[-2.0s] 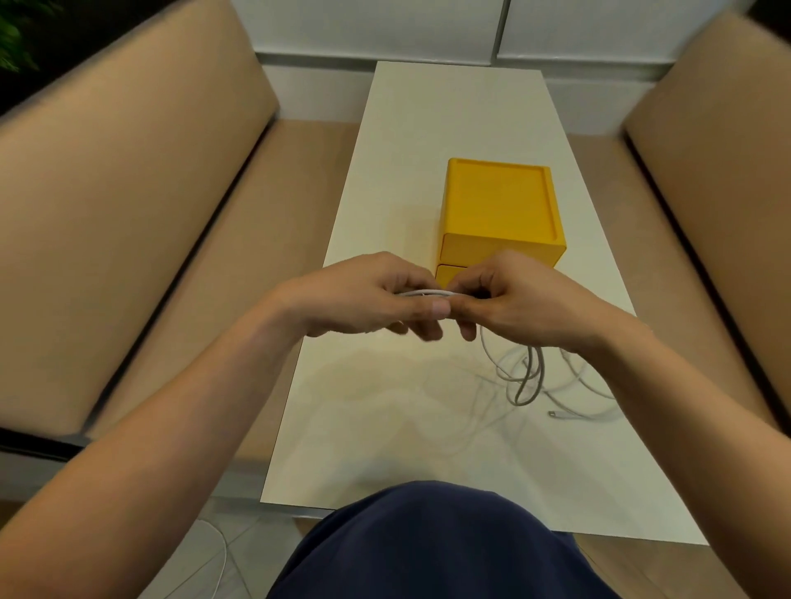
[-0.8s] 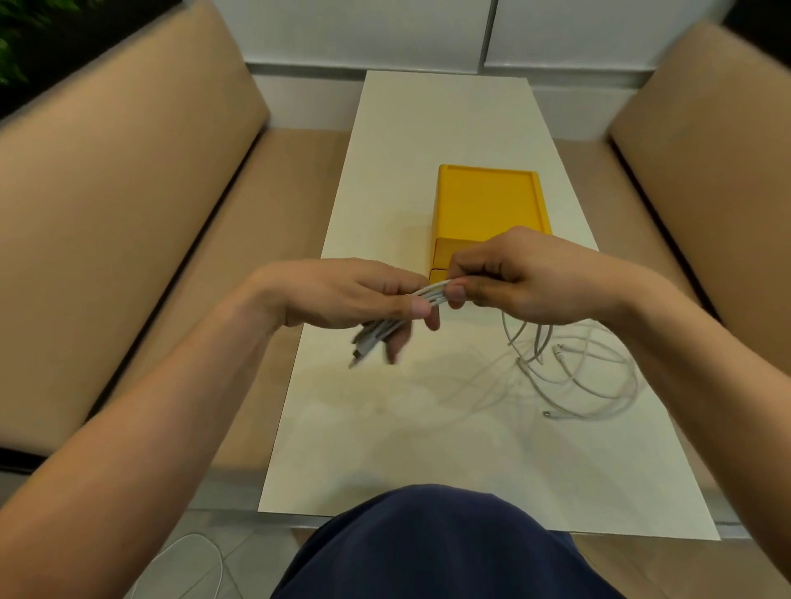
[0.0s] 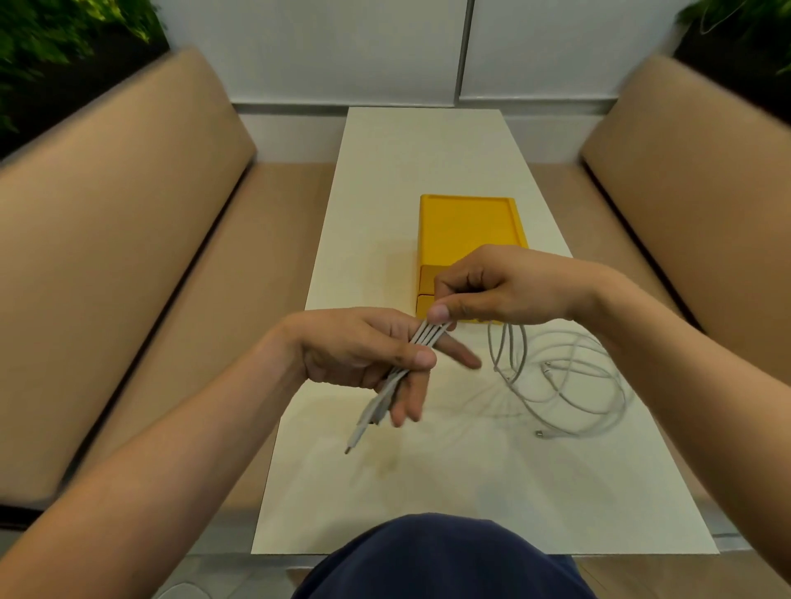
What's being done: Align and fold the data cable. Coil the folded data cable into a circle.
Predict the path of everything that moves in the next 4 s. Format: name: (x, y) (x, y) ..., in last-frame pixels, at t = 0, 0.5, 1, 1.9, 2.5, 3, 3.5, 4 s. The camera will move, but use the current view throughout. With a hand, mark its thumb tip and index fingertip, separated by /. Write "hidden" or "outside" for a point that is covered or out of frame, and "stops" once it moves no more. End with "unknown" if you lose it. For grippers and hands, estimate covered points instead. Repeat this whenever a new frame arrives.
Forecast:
bundle of white data cables: (507, 342) (493, 336) (507, 337) (502, 352) (489, 316) (413, 245) (396, 278) (399, 281)
left hand: (436, 361)/(472, 371) (428, 363)/(478, 339) (433, 341)/(444, 372) (426, 350)/(441, 373) (422, 325)/(438, 347) (420, 251)/(460, 228) (390, 223)/(412, 194) (376, 224)/(384, 190)
right hand: (429, 312)/(452, 327) (465, 300)/(450, 315) (462, 306)/(472, 327) (473, 341)/(470, 344) (443, 272)/(450, 287) (427, 284)/(407, 275) (411, 286)/(397, 304) (411, 300)/(404, 321)

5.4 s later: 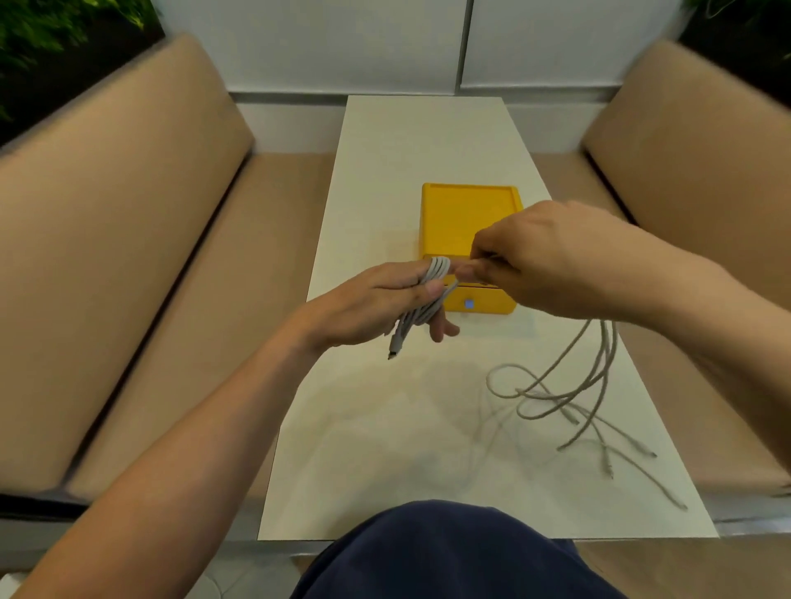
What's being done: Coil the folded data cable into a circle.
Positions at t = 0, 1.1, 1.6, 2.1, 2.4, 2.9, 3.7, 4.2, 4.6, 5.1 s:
bundle of white data cables: (436, 274) (449, 285) (450, 278) (425, 258) (414, 257) (415, 233) (409, 227) (402, 250) (402, 262) (401, 268)
left hand: (439, 279)/(469, 272) (449, 297)/(483, 300) (440, 285)/(462, 308) (415, 266)/(457, 273) (408, 256)/(449, 265) (399, 211)/(450, 222) (394, 209)/(436, 251) (403, 225)/(439, 251) (407, 229)/(442, 260) (418, 234)/(431, 266)
right hand: (456, 258)/(498, 277) (458, 259)/(482, 280) (466, 264)/(472, 288) (451, 233)/(441, 248) (451, 261)/(438, 228) (435, 238)/(406, 218) (431, 235)/(417, 243) (438, 234)/(419, 227) (443, 249)/(415, 225) (443, 235)/(420, 221)

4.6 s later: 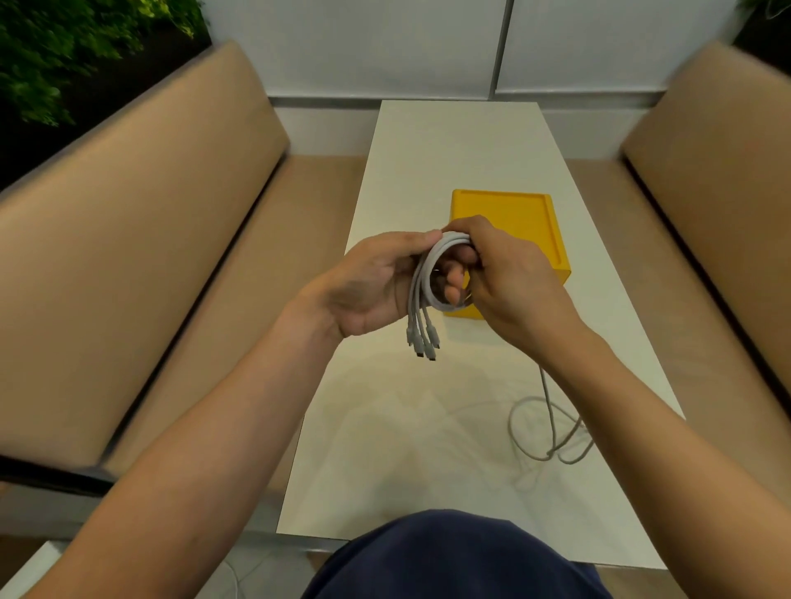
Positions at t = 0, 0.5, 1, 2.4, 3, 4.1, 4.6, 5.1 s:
bundle of white data cables: (430, 269) (429, 275) (439, 265) (453, 250) (446, 253) (441, 271) (438, 276) (406, 250)
left hand: (437, 237)/(471, 269) (448, 243)/(460, 275) (440, 233)/(452, 281) (441, 195)/(465, 248) (435, 205)/(463, 252) (462, 240)/(499, 263) (453, 238)/(504, 241) (409, 200)/(433, 169)
right hand: (472, 258)/(444, 232) (472, 244)/(450, 229) (458, 266)/(442, 247) (477, 218)/(466, 227) (475, 219)/(465, 235) (478, 236)/(466, 212) (472, 236)/(442, 226) (444, 280)/(432, 288)

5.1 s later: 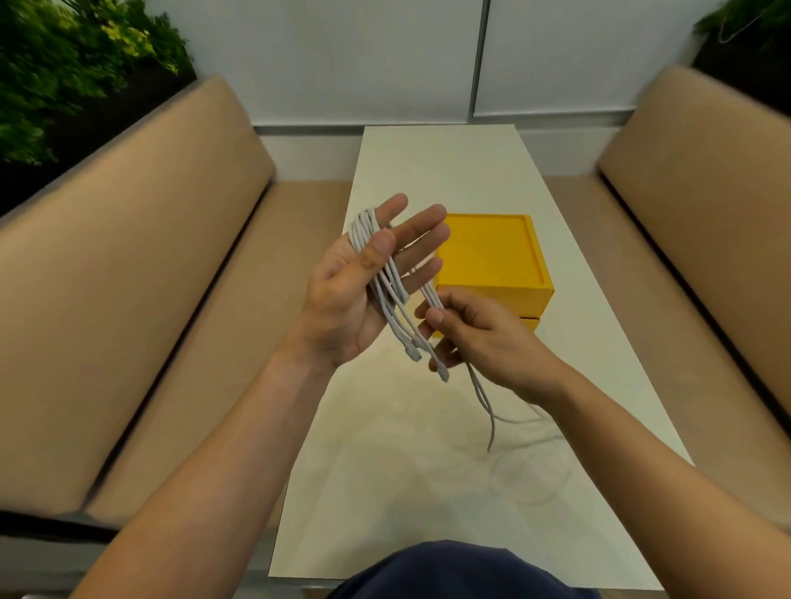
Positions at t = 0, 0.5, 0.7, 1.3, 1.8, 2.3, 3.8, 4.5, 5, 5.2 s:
bundle of white data cables: (389, 282) (380, 267) (382, 267) (415, 271) (442, 312) (425, 332) (407, 303) (408, 303) (406, 307) (417, 296)
left hand: (388, 236)/(411, 203) (378, 229)/(384, 198) (382, 234)/(380, 199) (435, 278)/(457, 272) (450, 335)/(452, 367) (444, 323)/(493, 335) (412, 279)/(455, 280) (432, 296)/(468, 296) (393, 251)/(445, 310) (397, 245)/(436, 300)
right hand: (429, 308)/(417, 317) (431, 308)/(426, 321) (434, 316)/(429, 326) (456, 349)/(444, 344) (465, 302)/(481, 332) (484, 298)/(467, 295) (418, 309)/(402, 287) (424, 290)/(411, 258) (440, 277)/(434, 286) (442, 279)/(434, 273)

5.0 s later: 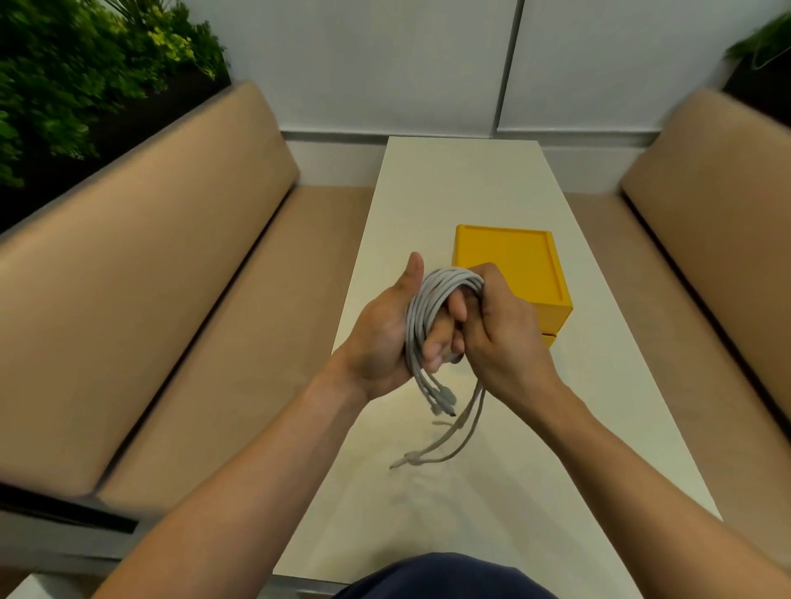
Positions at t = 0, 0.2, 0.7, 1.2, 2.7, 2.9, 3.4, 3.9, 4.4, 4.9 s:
bundle of white data cables: (429, 315) (440, 305) (441, 297) (453, 316) (454, 319) (448, 332) (457, 339) (461, 343) (461, 329) (439, 304)
left hand: (420, 259)/(468, 321) (423, 254)/(459, 310) (422, 247)/(474, 294) (472, 263)/(482, 326) (454, 256)/(474, 334) (464, 282)/(485, 338) (469, 308)/(504, 339) (487, 314)/(488, 365) (447, 283)/(494, 305) (424, 270)/(465, 269)
right hand: (463, 287)/(456, 295) (465, 290)/(458, 283) (484, 278)/(466, 261) (480, 306)/(467, 267) (487, 306)/(472, 316) (480, 302)/(482, 327) (466, 303)/(460, 326) (481, 315)/(473, 321) (473, 320)/(460, 290) (465, 316)/(465, 334)

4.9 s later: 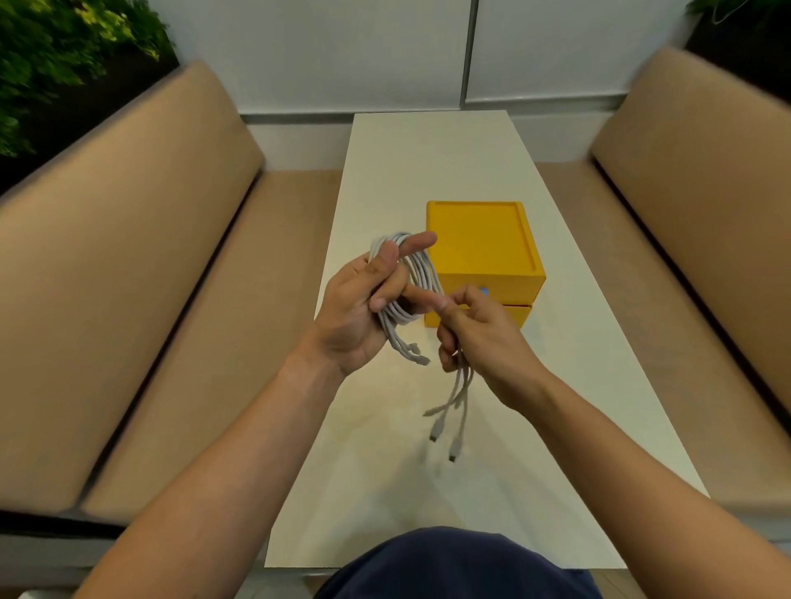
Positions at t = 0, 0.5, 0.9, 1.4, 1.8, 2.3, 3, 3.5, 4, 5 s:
bundle of white data cables: (408, 284) (401, 279) (410, 267) (429, 276) (432, 324) (415, 348) (407, 344) (435, 305) (433, 294) (422, 313)
left hand: (388, 249)/(431, 245) (402, 240)/(415, 229) (435, 266)/(456, 272) (451, 287)/(453, 264) (452, 319)/(451, 344) (423, 333)/(438, 357) (437, 275)/(413, 336) (438, 279)/(443, 271) (442, 274)/(448, 252) (436, 258)/(434, 266)
right hand: (435, 294)/(437, 312) (418, 349)/(407, 324) (436, 337)/(417, 350) (446, 350)/(430, 365) (440, 351)/(445, 359) (428, 356)/(414, 284) (416, 324)/(433, 314) (457, 281)/(472, 297) (448, 262)/(462, 282) (459, 279)/(436, 263)

